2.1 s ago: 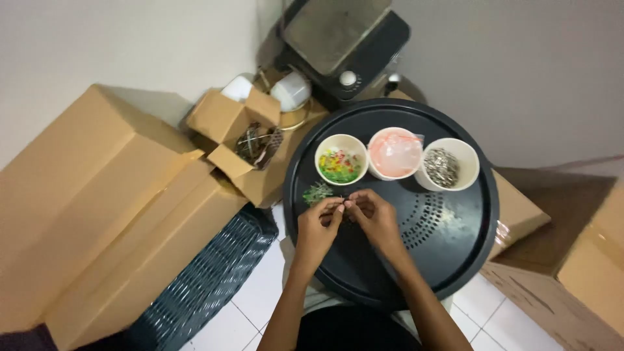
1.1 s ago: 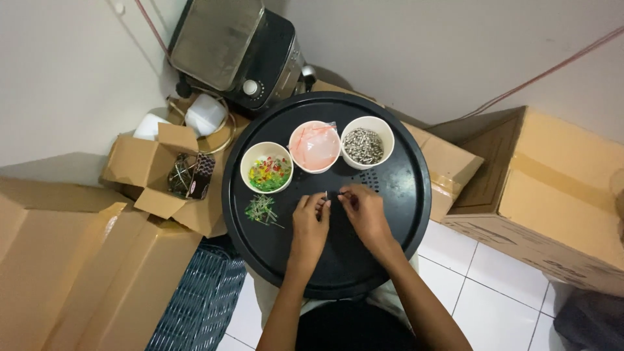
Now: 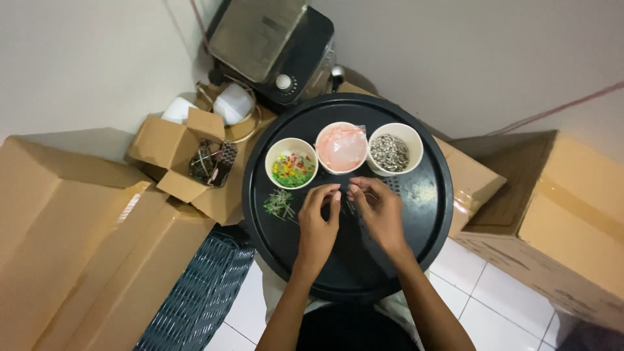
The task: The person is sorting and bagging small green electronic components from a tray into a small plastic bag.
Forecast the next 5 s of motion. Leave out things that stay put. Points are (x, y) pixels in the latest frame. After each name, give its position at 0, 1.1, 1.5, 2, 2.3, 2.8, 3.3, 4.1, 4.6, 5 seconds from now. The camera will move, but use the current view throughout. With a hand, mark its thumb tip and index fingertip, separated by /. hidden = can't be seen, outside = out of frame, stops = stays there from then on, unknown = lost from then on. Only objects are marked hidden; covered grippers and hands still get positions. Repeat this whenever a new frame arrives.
green LED with wire legs: hidden hidden hidden hidden (274, 214) (270, 212) (277, 207) (348, 192) (349, 201) hidden
green LED with wire legs: hidden hidden hidden hidden (285, 208) (276, 207) (283, 202) (355, 194) (353, 200) hidden
left hand: (336, 194)/(338, 184) (255, 216)/(254, 208) (273, 223)/(276, 215) (275, 218)/(278, 215) (273, 215)/(271, 216) (272, 217)/(268, 205) (276, 211)/(277, 207) (349, 198)/(348, 193) (349, 208)/(348, 201) (344, 204)/(344, 200)
right hand: (354, 187)/(351, 180) (272, 208)/(269, 206) (284, 214)/(286, 213) (284, 211)/(286, 211) (290, 207)/(289, 205) (274, 210)/(274, 208) (282, 207)/(283, 203) (356, 199)/(357, 197) (356, 203)/(357, 203) (361, 197)/(357, 195)

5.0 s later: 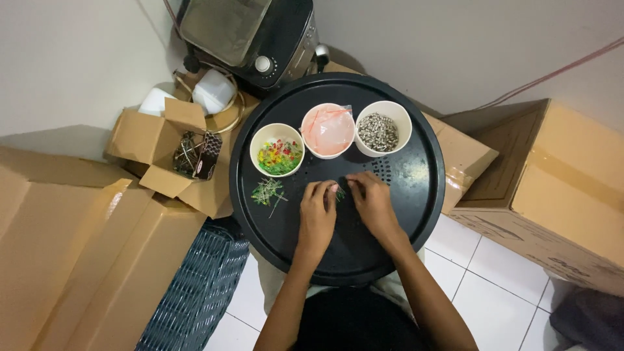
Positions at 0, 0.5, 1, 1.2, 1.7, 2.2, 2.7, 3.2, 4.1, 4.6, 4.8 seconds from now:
left hand: (333, 188)/(334, 184) (335, 177)/(339, 171) (296, 173)/(296, 163) (264, 183)/(263, 172) (229, 198)/(229, 191) (259, 215)/(260, 202) (263, 215)/(264, 203) (262, 207)/(262, 205) (255, 203)/(255, 199) (258, 208)/(257, 204) (259, 208)/(256, 205)
right hand: (351, 180)/(347, 178) (350, 178)/(349, 172) (323, 170)/(321, 161) (286, 175)/(284, 167) (242, 194)/(240, 188) (279, 201)/(270, 192) (278, 202)/(272, 195) (278, 200)/(276, 198) (265, 203)/(267, 200) stops

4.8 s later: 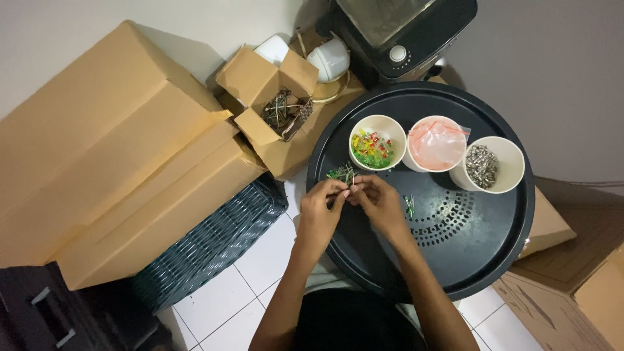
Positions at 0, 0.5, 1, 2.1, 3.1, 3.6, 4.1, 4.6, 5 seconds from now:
green LED with wire legs: (348, 187) (390, 184) (426, 193) hidden hidden hidden hidden hidden hidden
green LED with wire legs: (353, 183) (392, 182) (437, 195) hidden hidden hidden hidden hidden hidden
green LED with wire legs: hidden hidden hidden hidden hidden hidden (341, 190) (347, 186) (385, 185)
green LED with wire legs: hidden hidden hidden hidden hidden hidden (350, 188) (352, 185) (387, 185)
left hand: (348, 191)/(346, 187) (386, 192)/(389, 180) (420, 199)/(422, 193) (414, 190)/(421, 177) (336, 185)/(337, 175) (337, 196)/(345, 188) (339, 195)/(342, 193) (346, 191)/(347, 186) (381, 192)/(382, 186)
right hand: (351, 189)/(352, 181) (389, 189)/(391, 181) (436, 199)/(437, 196) (439, 189)/(435, 184) (345, 182)/(341, 178) (348, 188)/(344, 184) (356, 188)/(354, 185) (350, 191)/(351, 184) (382, 192)/(384, 183)

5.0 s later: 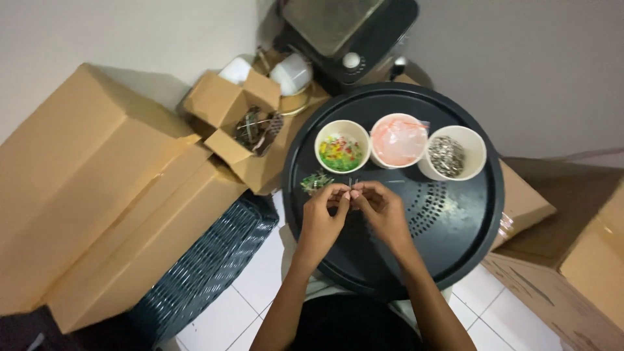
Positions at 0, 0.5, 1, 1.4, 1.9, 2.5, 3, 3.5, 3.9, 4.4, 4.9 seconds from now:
small clear zip bag: hidden hidden hidden hidden hidden hidden hidden (410, 130) (407, 134) (410, 126) (408, 147)
green LED with wire legs: (350, 186) (395, 190) (386, 202) hidden hidden hidden hidden hidden hidden hidden hidden
green LED with wire legs: (355, 186) (397, 192) (392, 199) hidden hidden hidden hidden hidden hidden hidden hidden
left hand: (347, 194)/(348, 188) (391, 198)/(392, 193) (384, 207)/(384, 201) (388, 214)/(384, 192) (389, 211)/(387, 193) (400, 177)/(401, 171) (407, 133)/(406, 118) (402, 136)/(410, 115) (405, 135)/(397, 113) (406, 121)/(410, 113) (407, 145)/(411, 140)
right hand: (350, 194)/(352, 185) (395, 198)/(398, 191) (397, 201)/(394, 199) (402, 187)/(399, 180) (396, 203)/(390, 200) (414, 174)/(409, 169) (424, 140)/(423, 133) (420, 135)/(418, 125) (416, 135)/(418, 126) (412, 137)/(411, 125) (415, 156)/(416, 146)

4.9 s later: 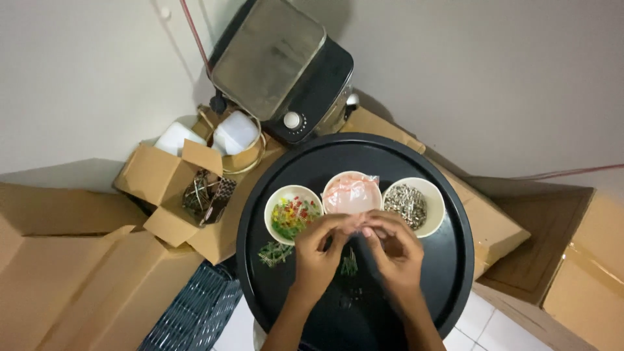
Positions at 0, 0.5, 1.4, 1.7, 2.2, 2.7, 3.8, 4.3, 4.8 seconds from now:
small clear zip bag: (355, 226) (350, 267) (361, 286) (360, 283) (347, 273) (350, 283) (346, 279) (353, 277) (357, 285)
left hand: (352, 227)/(356, 222) (357, 265)/(354, 257) (365, 303)/(368, 270) (364, 296)/(366, 265) (364, 290)/(363, 265) (362, 295)/(359, 265) (355, 289)/(354, 261) (357, 287)/(360, 259) (363, 296)/(368, 266)
right hand: (366, 232)/(365, 222) (356, 281)/(356, 267) (363, 292)/(364, 281) (368, 293)/(366, 276) (358, 275)/(361, 276) (352, 284)/(345, 278) (355, 263)/(357, 262) (371, 277)/(366, 271) (365, 276)/(365, 270)

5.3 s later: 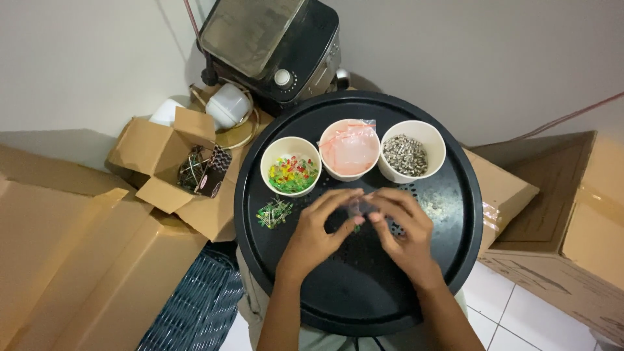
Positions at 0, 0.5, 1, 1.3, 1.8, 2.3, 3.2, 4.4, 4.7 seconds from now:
small clear zip bag: (356, 208) (348, 201) (347, 199) (354, 209) (355, 210) (349, 203) (351, 212) (349, 207) (348, 206)
left hand: (361, 218)/(362, 189) (352, 210)/(350, 182) (351, 209)/(350, 180) (359, 220)/(361, 190) (357, 220)/(360, 192) (353, 213)/(352, 186) (357, 221)/(359, 194) (354, 215)/(353, 189) (354, 215)/(352, 190)
right hand: (371, 209)/(368, 201) (351, 231)/(349, 222) (353, 220)/(351, 214) (370, 206)/(371, 201) (362, 209)/(356, 197) (345, 220)/(347, 210) (358, 213)/(357, 206) (358, 217)/(365, 222) (358, 216)/(362, 214)

